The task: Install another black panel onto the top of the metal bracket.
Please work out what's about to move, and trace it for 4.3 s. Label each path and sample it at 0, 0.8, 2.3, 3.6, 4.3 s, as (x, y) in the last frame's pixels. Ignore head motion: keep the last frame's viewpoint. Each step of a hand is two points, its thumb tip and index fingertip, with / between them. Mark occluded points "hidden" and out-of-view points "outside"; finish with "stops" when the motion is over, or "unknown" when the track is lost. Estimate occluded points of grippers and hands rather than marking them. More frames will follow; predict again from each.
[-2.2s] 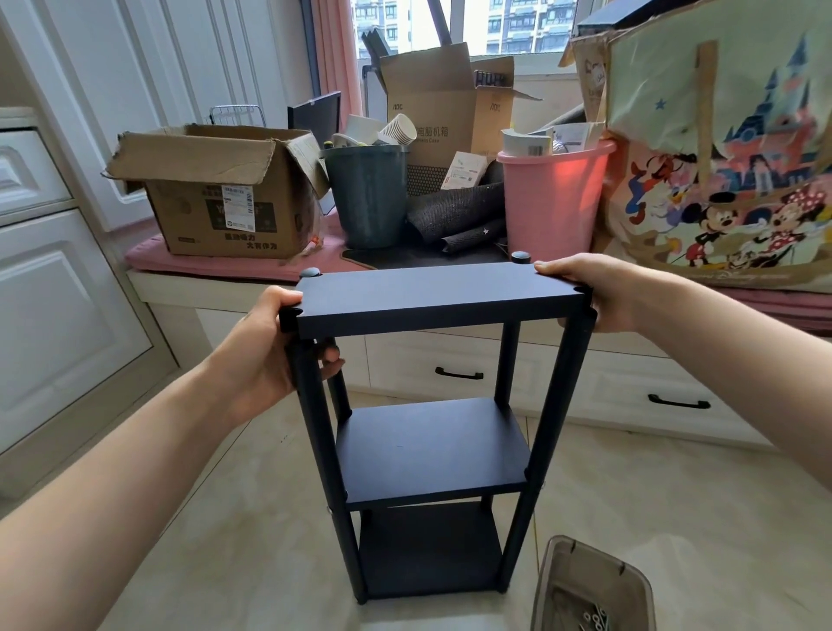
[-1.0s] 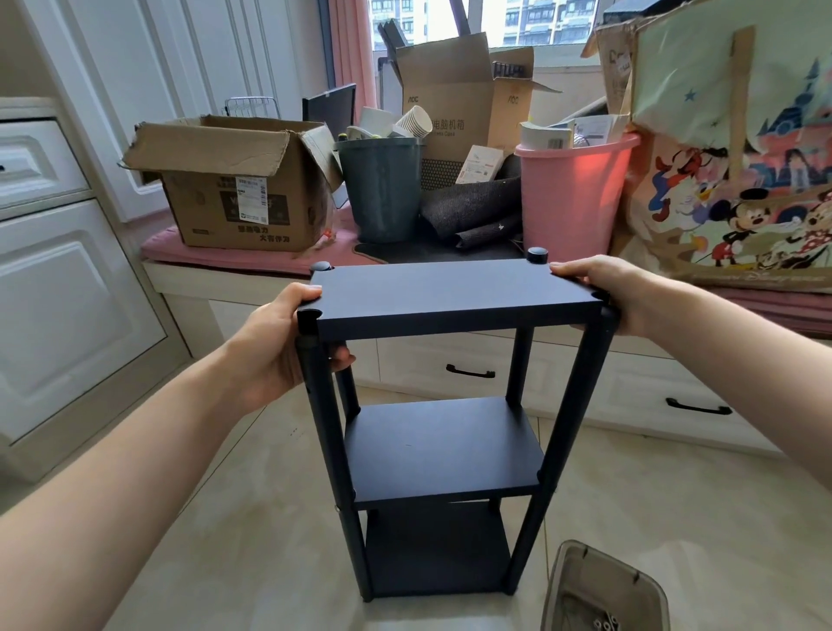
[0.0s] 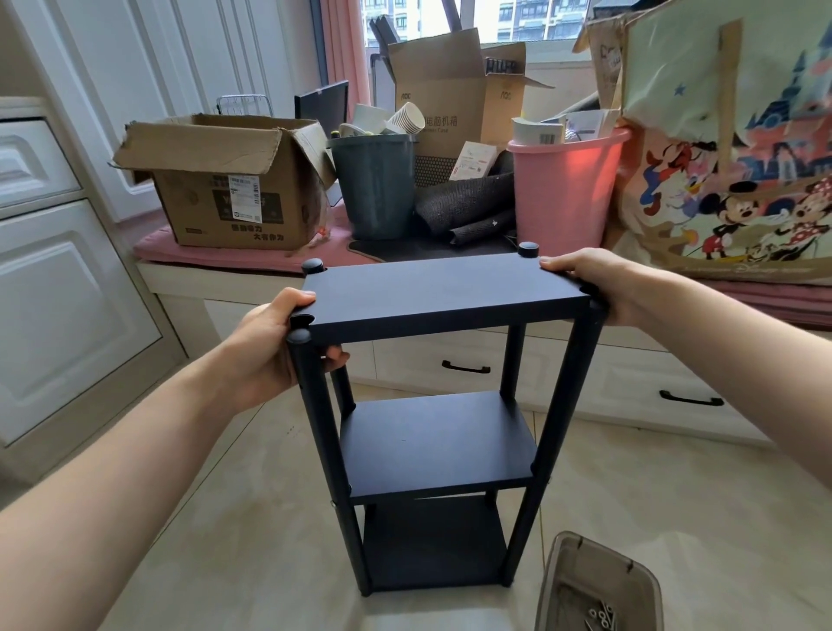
left hand: (321, 294)/(336, 310) (330, 281)/(330, 290) (327, 318)/(320, 330) (321, 313)/(335, 325) (334, 334)/(331, 342)
right hand: (534, 268)/(537, 280) (540, 266)/(527, 264) (534, 278)/(540, 293) (536, 281)/(531, 301) (534, 279)/(530, 300)

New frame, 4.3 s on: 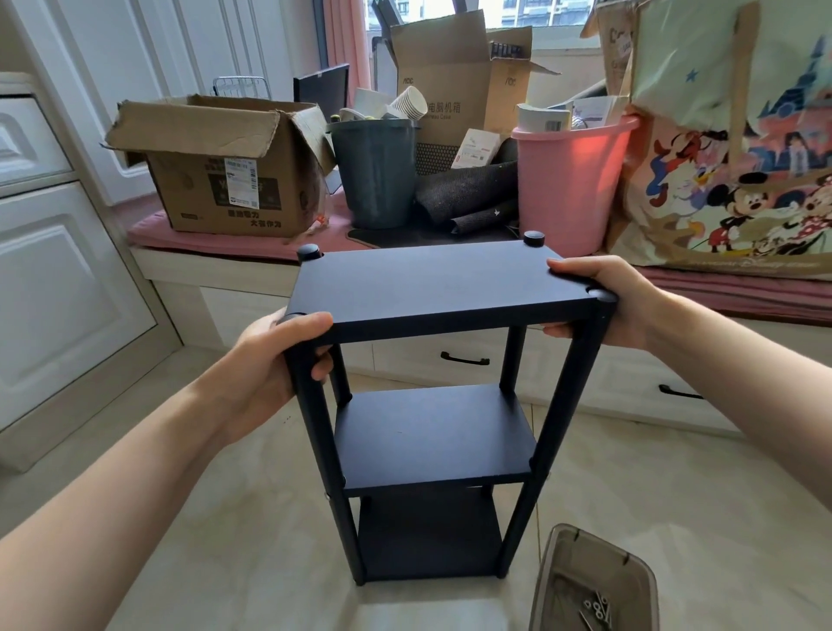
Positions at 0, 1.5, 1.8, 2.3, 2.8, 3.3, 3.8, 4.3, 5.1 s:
black shelf panel: (435, 281) (411, 308) (411, 309) (423, 311) (418, 313) (420, 313) (428, 311) (424, 312) (431, 315)
black metal rack frame with shelves: (433, 433) (444, 471) (443, 470) (431, 473) (421, 476) (410, 488) (398, 488) stops
left hand: (333, 321)/(329, 329) (514, 338)/(530, 326) (516, 342)/(526, 323) (372, 361)/(385, 305) (335, 335)/(352, 299) (276, 355)/(234, 272) (254, 296)/(293, 345) (284, 322)/(295, 343) (200, 292)/(281, 318)
right hand: (540, 267)/(535, 290) (618, 338)/(553, 409) (614, 330)/(533, 361) (556, 333)/(532, 339) (563, 339)/(546, 349) (626, 347)/(625, 310) (324, 347)/(283, 284) (345, 330)/(311, 275) (354, 353)/(315, 290)

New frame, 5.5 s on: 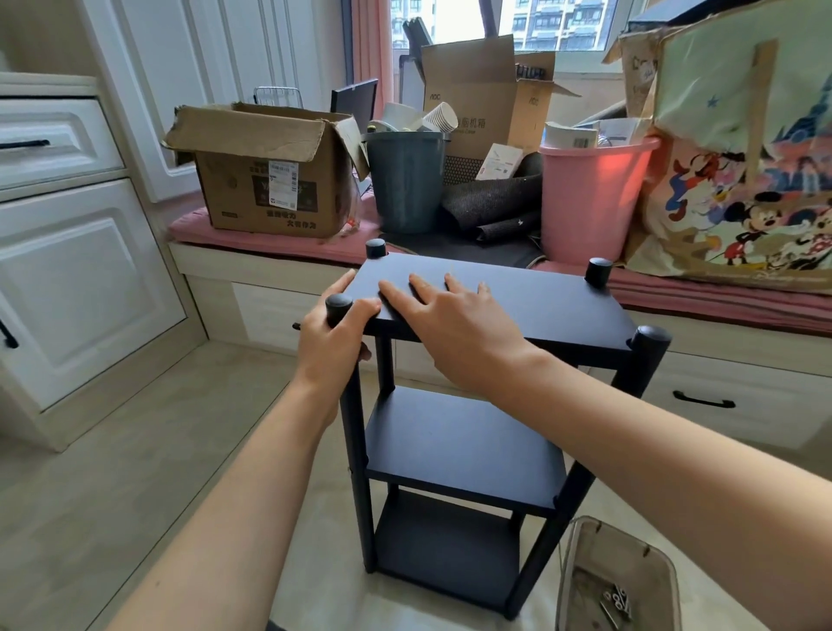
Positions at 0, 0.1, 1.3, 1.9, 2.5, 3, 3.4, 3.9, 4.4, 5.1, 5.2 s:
black shelf panel: (494, 299) (493, 299) (490, 324) (490, 328) (469, 326) (477, 327) (459, 321) (487, 313) (487, 315) (447, 315) (443, 312)
black metal rack frame with shelves: (463, 446) (462, 447) (462, 450) (471, 451) (473, 458) (511, 469) (492, 452) (491, 436) (489, 435) (446, 459) (445, 454)
left hand: (373, 301)/(358, 268) (372, 303)/(357, 271) (370, 327)/(377, 305) (373, 332)/(376, 309) (372, 336)/(342, 275) (548, 394)/(563, 338) (511, 394)/(526, 348) (430, 281)/(443, 258) (395, 322)/(408, 333) (452, 367)/(449, 361) (463, 362)/(459, 360)
right hand: (442, 331)/(387, 270) (444, 338)/(388, 272) (443, 363)/(389, 298) (456, 362)/(400, 303) (526, 390)/(533, 342) (661, 354)/(638, 335) (615, 342)/(612, 315) (634, 301)/(647, 311) (554, 341)/(542, 358) (516, 318)/(499, 323) (508, 319)/(488, 317)

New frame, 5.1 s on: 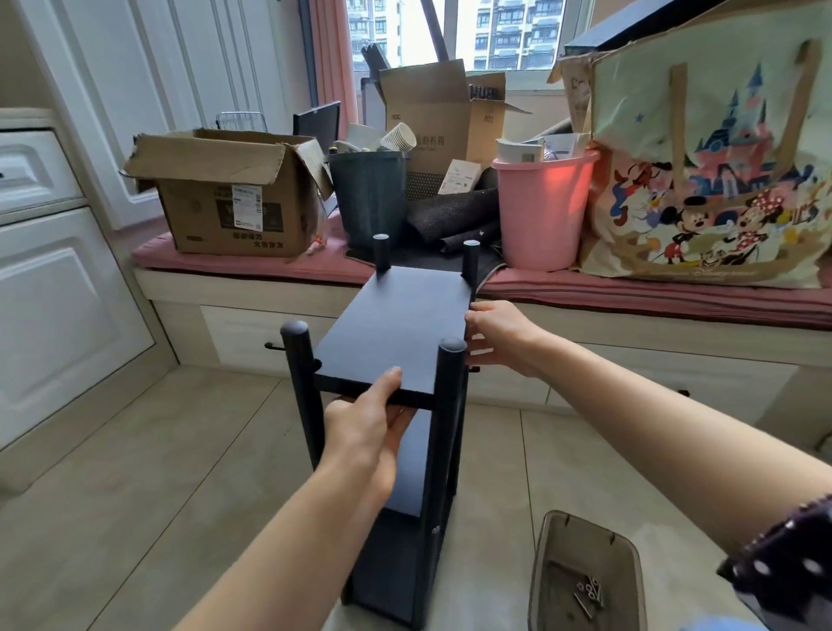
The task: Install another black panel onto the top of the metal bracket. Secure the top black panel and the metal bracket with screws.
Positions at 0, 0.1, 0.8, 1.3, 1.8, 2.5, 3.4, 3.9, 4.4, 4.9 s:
black shelf panel: (400, 325) (397, 323) (412, 322) (428, 323) (430, 324) (483, 342) (484, 349) (448, 329) (427, 327) (427, 326)
black metal rack frame with shelves: (403, 462) (401, 457) (419, 454) (427, 455) (433, 457) (505, 459) (502, 462) (455, 455) (428, 454) (428, 451)
silver screw: hidden hidden hidden hidden hidden hidden hidden (528, 435) (519, 397) (519, 391)
left hand: (400, 373)/(399, 368) (411, 368)/(408, 367) (450, 366)/(447, 345) (450, 362)/(454, 351) (478, 377)/(480, 372) (518, 375)/(532, 381) (513, 380)/(532, 382) (516, 383)/(511, 371) (490, 387)/(485, 374) (478, 386)/(484, 377)
right hand: (465, 325)/(450, 330) (456, 325)/(439, 325) (474, 330)/(472, 349) (480, 328)/(482, 350) (549, 356)/(530, 362) (583, 574)/(582, 575) (570, 580)/(568, 580) (530, 429)/(536, 436) (529, 405)/(530, 410) (532, 393)/(535, 399)

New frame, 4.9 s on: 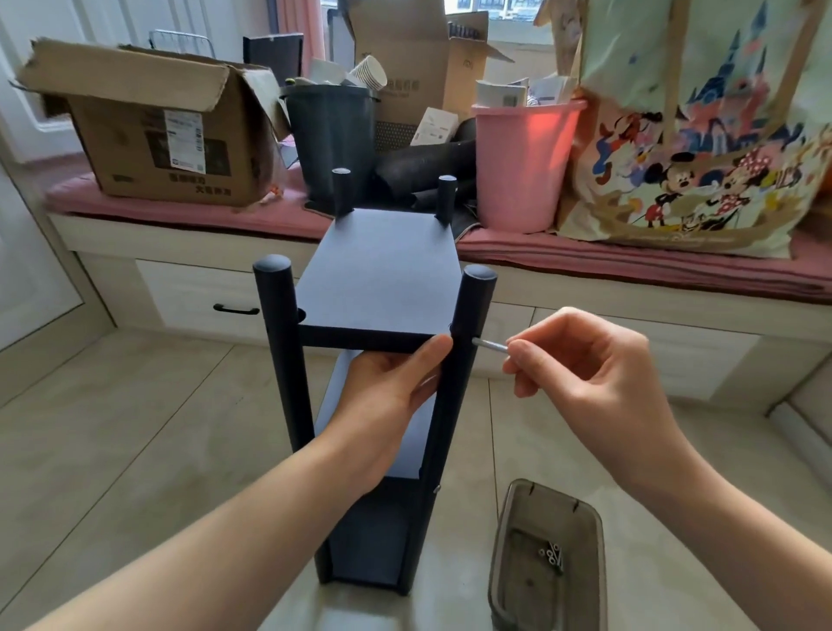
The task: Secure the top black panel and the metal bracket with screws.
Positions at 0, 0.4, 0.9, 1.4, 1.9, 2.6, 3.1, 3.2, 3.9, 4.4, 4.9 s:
silver screw: (493, 346) (497, 345) (488, 343) (480, 341) (478, 340) (475, 339) hidden hidden hidden hidden (466, 337)
left hand: (443, 341)/(451, 333) (444, 342)/(451, 334) (445, 341)/(454, 337) (445, 341)/(455, 336) (443, 341)/(453, 336) (443, 339)/(451, 333) (443, 328)/(465, 327) (428, 311)/(445, 306) (416, 308)/(427, 279) (408, 305)/(417, 273) (417, 303)/(425, 297)
right hand: (508, 348)/(511, 355) (513, 353)/(515, 356) (493, 359)/(500, 355) (481, 351)/(487, 349) (479, 353)/(483, 345) (474, 342)/(480, 341) (470, 322)/(473, 289) (459, 325)/(464, 294) (456, 318)/(462, 318) (450, 317)/(454, 312) (471, 342)/(457, 300)

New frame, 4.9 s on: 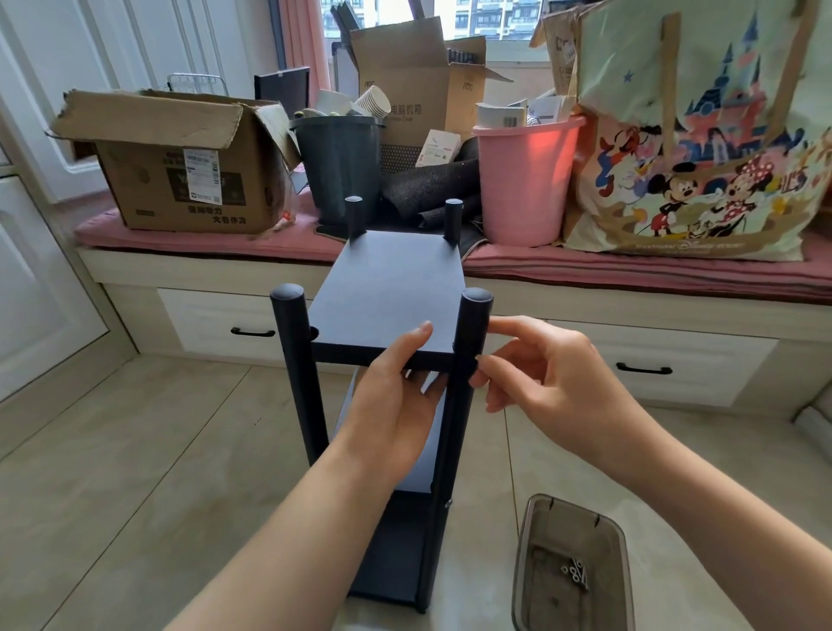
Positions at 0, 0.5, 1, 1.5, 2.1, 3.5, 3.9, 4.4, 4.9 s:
left hand: (429, 327)/(437, 320) (445, 352)/(457, 352) (442, 348)/(454, 345) (450, 341)/(460, 352) (446, 343)/(459, 347) (444, 341)/(467, 332) (450, 345)/(474, 342) (444, 349)/(462, 347) (442, 354)/(458, 347)
right hand: (482, 363)/(468, 323) (489, 370)/(475, 339) (483, 364)/(470, 341) (486, 353)/(473, 335) (480, 357)/(482, 330) (467, 358)/(449, 319) (470, 364)/(456, 324) (489, 375)/(468, 329) (490, 372)/(468, 332)

